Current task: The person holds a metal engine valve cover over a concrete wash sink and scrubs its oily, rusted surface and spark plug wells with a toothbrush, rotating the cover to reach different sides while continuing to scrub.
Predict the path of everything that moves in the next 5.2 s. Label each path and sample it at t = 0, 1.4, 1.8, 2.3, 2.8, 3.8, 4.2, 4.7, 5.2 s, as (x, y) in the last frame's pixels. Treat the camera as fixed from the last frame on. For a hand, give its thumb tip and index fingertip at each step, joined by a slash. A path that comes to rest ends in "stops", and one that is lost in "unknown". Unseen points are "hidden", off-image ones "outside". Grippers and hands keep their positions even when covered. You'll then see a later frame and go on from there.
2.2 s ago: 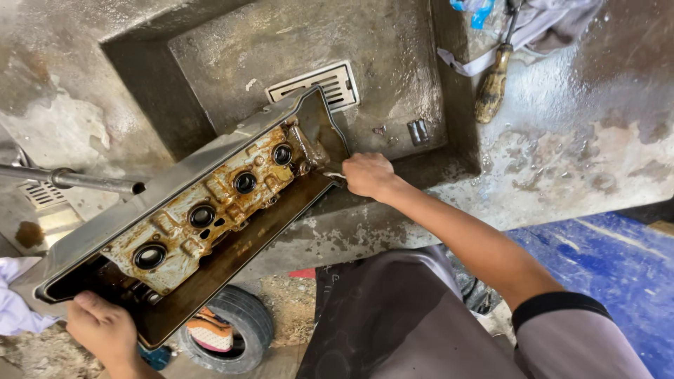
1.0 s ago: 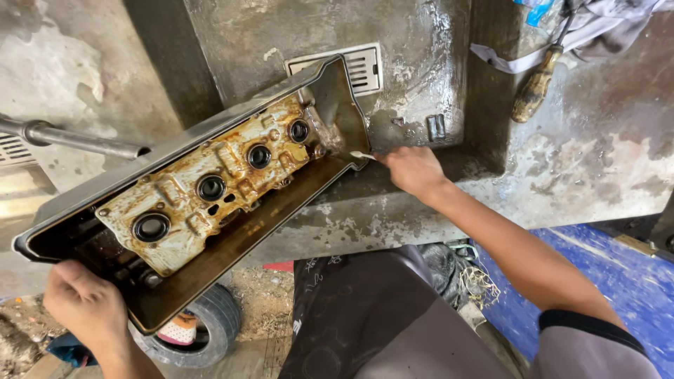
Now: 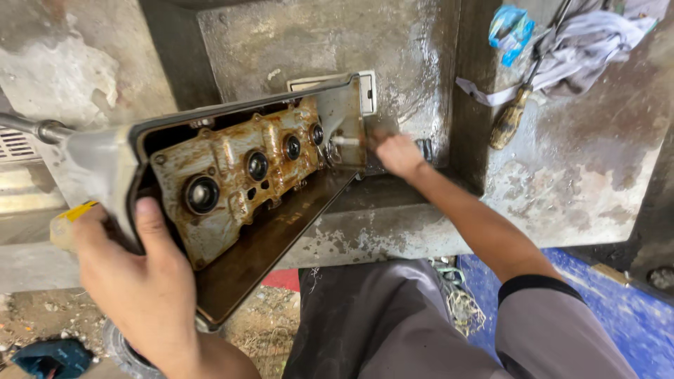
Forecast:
metal engine valve cover: (221, 187) (224, 125) (200, 118) (200, 152) (227, 158) (281, 171) (298, 165) (345, 110) (441, 59)
white and red toothbrush: (356, 142) (351, 96) (351, 92) (356, 88) (361, 94) (473, 90) (496, 92) (654, 28) outside
left hand: (146, 204)/(111, 213) (146, 120)/(96, 125) (73, 94)/(35, 112) (59, 150)/(53, 169) (98, 184)/(97, 196) (165, 225)/(174, 212) (191, 223)/(186, 199) (222, 167)/(225, 161) (286, 131)/(288, 121)
right hand: (384, 149)/(368, 141) (359, 124)/(361, 125) (360, 103)/(370, 106) (356, 101)/(362, 109) (358, 109)/(373, 100) (486, 128)/(496, 107) (515, 121)/(521, 100) (647, 51)/(670, 14) outside

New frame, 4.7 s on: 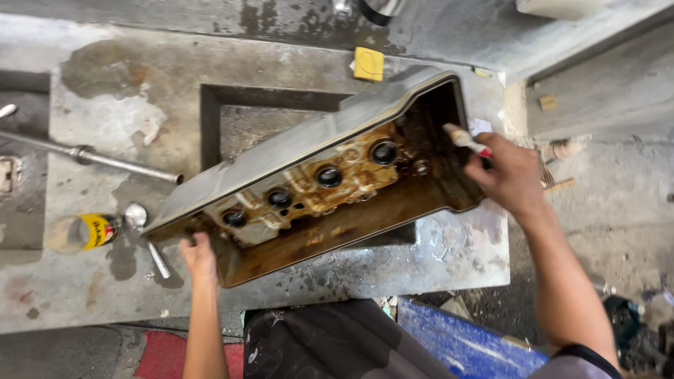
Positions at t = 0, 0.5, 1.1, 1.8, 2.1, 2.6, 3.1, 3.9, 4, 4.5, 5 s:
metal engine valve cover: (321, 181) (383, 154) (383, 145) (337, 125) (283, 136) (258, 148) (241, 155) (251, 173) (260, 172) (254, 170) (250, 173)
white and red toothbrush: (474, 145) (509, 110) (449, 110) (330, 142) (295, 176) (268, 199) (259, 213) (302, 220) (299, 218) (298, 216) (291, 199)
left hand: (197, 228)/(197, 227) (264, 202)/(264, 198) (291, 198)/(298, 195) (308, 198)/(309, 196) (225, 222)/(190, 187) (260, 199)/(238, 114) (228, 198)/(229, 123) (216, 211)/(156, 150) (219, 205)/(149, 141) (219, 196)/(154, 126) (224, 197)/(147, 137)
right hand: (475, 155)/(478, 140) (518, 126)/(525, 114) (475, 117)/(482, 99) (372, 106)/(364, 95) (330, 123)/(312, 114) (279, 159)/(258, 145) (283, 174)/(264, 158) (314, 224)/(319, 230) (313, 223)/(315, 228) (315, 224)/(313, 225) (305, 207)/(305, 204)

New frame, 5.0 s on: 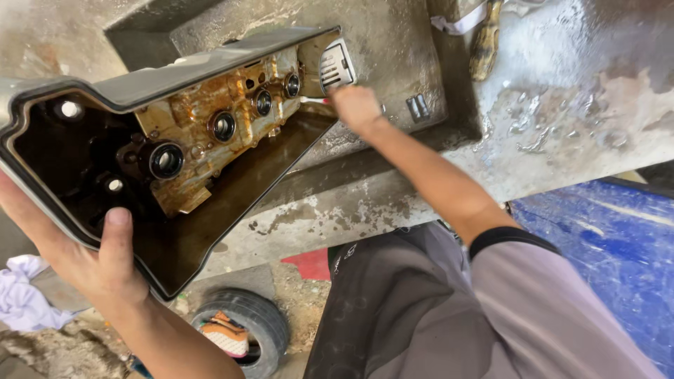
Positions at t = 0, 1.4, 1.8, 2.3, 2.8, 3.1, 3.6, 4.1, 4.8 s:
white and red toothbrush: (319, 100) (326, 96) (328, 114) (331, 118) (340, 109) (335, 79) (332, 64) (332, 55) (326, 104)
left hand: (131, 214)/(6, 181) (130, 219)/(3, 192) (136, 218)/(6, 189) (139, 217)/(16, 192) (136, 218)/(12, 192) (129, 218)/(3, 190) (135, 223)/(1, 199) (140, 218)/(6, 195) (129, 226)/(14, 206)
right hand: (339, 104)/(338, 100) (351, 110)/(348, 107) (348, 116)/(349, 117) (354, 121)/(365, 123) (346, 100)/(358, 102) (350, 84)/(359, 83) (355, 74)/(361, 73) (362, 77)/(363, 76) (341, 100)/(352, 102)

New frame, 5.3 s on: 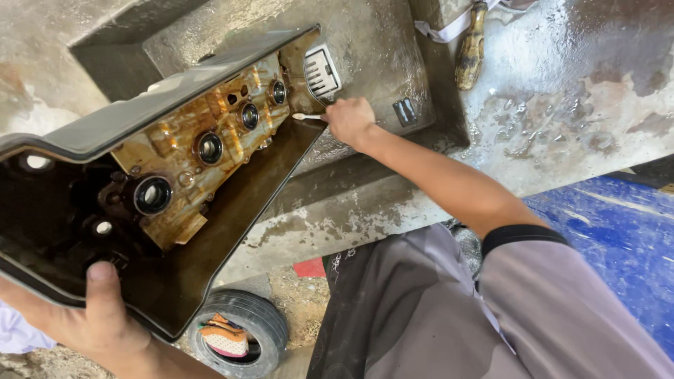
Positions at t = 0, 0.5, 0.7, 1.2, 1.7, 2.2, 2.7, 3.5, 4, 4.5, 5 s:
metal engine valve cover: (158, 174) (173, 168) (173, 169) (154, 171) (152, 180) (149, 187) (155, 181) (136, 123) (149, 107) (165, 104) (167, 111)
white and red toothbrush: (313, 117) (297, 113) (322, 115) (313, 107) (342, 99) (356, 108) (323, 72) (322, 55) (327, 56) (316, 50) (315, 69)
left hand: (111, 267)/outside (89, 268)/(48, 231) (85, 256)/(39, 225) (109, 243)/outside (121, 242)/outside (136, 247)/(4, 235) (129, 248)/(4, 236) (97, 193)/outside (100, 158)/outside (109, 151)/outside (102, 166)/(24, 128)
right hand: (325, 112)/(335, 115) (325, 116)/(327, 115) (330, 119)/(330, 118) (337, 105)/(346, 105) (364, 102)/(368, 98) (368, 110)/(377, 110) (345, 68)/(358, 69) (341, 64)/(352, 69) (341, 69)/(350, 77) (330, 64)/(341, 72) (331, 79)/(344, 83)

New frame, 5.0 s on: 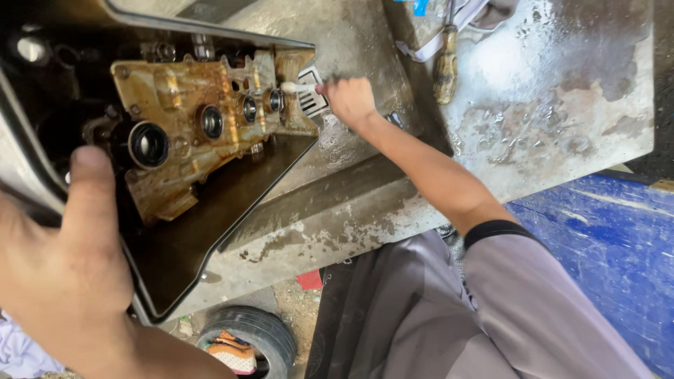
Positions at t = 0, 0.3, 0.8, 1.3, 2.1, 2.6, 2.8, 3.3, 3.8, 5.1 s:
metal engine valve cover: (158, 137) (153, 134) (153, 132) (160, 143) (141, 178) (148, 183) (156, 182) (158, 187) (159, 187) (165, 181)
white and red toothbrush: (306, 87) (308, 66) (297, 86) (302, 93) (289, 131) (299, 71) (303, 75) (318, 76) (309, 80) (295, 127)
left hand: (97, 191)/(27, 160) (87, 190)/(22, 155) (77, 178)/(19, 146) (83, 200)/(25, 146) (87, 253)/outside (99, 262)/outside (120, 262)/outside (134, 259)/outside (140, 270)/outside (149, 269)/(11, 249)
right hand: (323, 96)/(335, 99) (328, 82)/(333, 83) (319, 86)/(325, 87) (315, 101)/(328, 113) (305, 131)/(314, 136) (320, 86)/(319, 80) (321, 99)/(316, 85) (336, 103)/(332, 86) (327, 93)/(328, 94) (310, 124)/(320, 129)

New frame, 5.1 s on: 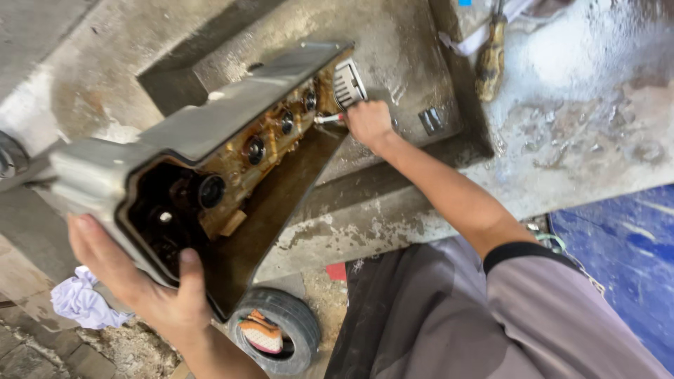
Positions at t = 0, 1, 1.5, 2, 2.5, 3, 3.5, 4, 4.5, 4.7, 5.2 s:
metal engine valve cover: (211, 171) (229, 175) (216, 184) (216, 190) (209, 192) (211, 193) (212, 187) (211, 189) (207, 187) (197, 186) (192, 186)
white and red toothbrush: (332, 118) (347, 119) (347, 119) (352, 121) (330, 120) (332, 120) (326, 127) (326, 132) (341, 51) (329, 69) (342, 46)
left hand: (195, 250)/(87, 225) (223, 254)/(122, 231) (199, 268)/(95, 250) (187, 279)/(83, 267) (180, 283)/(77, 273) (184, 282)/(77, 274) (187, 272)/(72, 260) (201, 269)/(97, 263) (200, 253)/(101, 246) (194, 243)/(94, 237) (194, 246)/(92, 244)
right hand: (348, 116)/(357, 121) (365, 117)/(372, 125) (361, 120)/(374, 124) (362, 123)/(376, 123) (357, 125)/(364, 129) (342, 120)/(355, 125) (340, 130)/(352, 133) (338, 127)/(348, 129) (368, 67)/(364, 56) (360, 70)/(354, 62) (356, 57)/(357, 51)

